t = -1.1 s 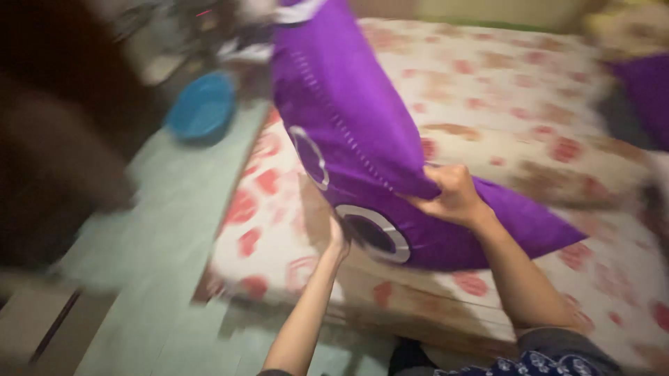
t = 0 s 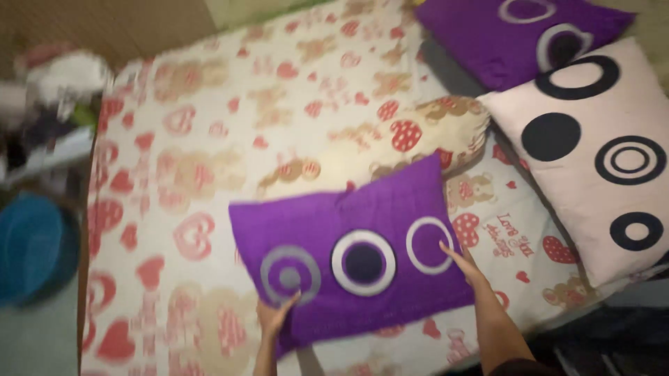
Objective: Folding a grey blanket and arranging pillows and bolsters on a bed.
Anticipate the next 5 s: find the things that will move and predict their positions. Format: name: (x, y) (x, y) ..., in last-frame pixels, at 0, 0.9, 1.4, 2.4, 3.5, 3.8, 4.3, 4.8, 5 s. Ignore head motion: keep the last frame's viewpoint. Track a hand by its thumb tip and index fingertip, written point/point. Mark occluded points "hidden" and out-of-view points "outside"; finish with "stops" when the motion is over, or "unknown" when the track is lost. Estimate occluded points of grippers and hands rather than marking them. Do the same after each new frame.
purple pillow with three circles: (353, 256) (604, 93) (591, 34) (568, 31) stops
orange floral bolster: hidden hidden hidden outside outside outside (498, 319) (420, 236) (425, 209)
left hand: (299, 293)/(274, 281) (481, 76)/(462, 28) (553, 124)/(537, 91) (498, 371)/(496, 365) outside outside (439, 339)/(456, 329) (383, 251)/(390, 236) (396, 208)/(393, 185)
right hand: (440, 242)/(453, 231) outside (632, 91)/(618, 112) outside outside outside outside/(549, 374) (498, 239)/(490, 230) (499, 214)/(499, 212)

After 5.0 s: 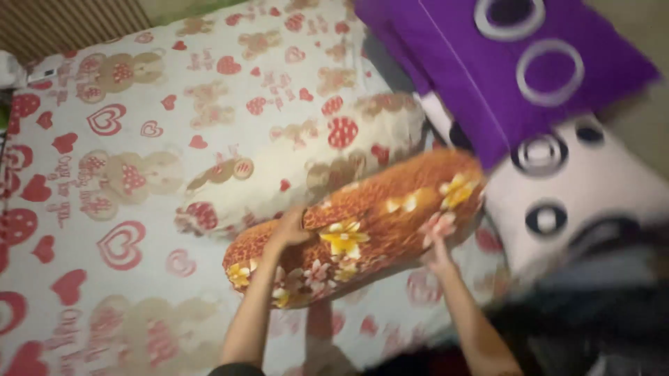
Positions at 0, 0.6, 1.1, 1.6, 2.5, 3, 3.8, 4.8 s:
orange floral bolster: (358, 228) (347, 221) (327, 192) (326, 203) (330, 167) stops
cream teddy-bear print bolster: (303, 164) (303, 164) (289, 131) (286, 123) (289, 113) stops
left hand: (316, 236)/(314, 210) (314, 199)/(294, 186) (283, 144)/(264, 131) (269, 113)/(254, 99) (275, 195)/(249, 185) (278, 297)/(250, 285) (246, 303)/(229, 276) (283, 244)/(273, 214)
right hand: (425, 234)/(426, 231) (400, 194)/(387, 201) (379, 165)/(376, 166) (381, 164)/(372, 172) (384, 174)/(385, 180) (378, 202)/(377, 182) (353, 262)/(357, 224) (389, 227)/(401, 189)

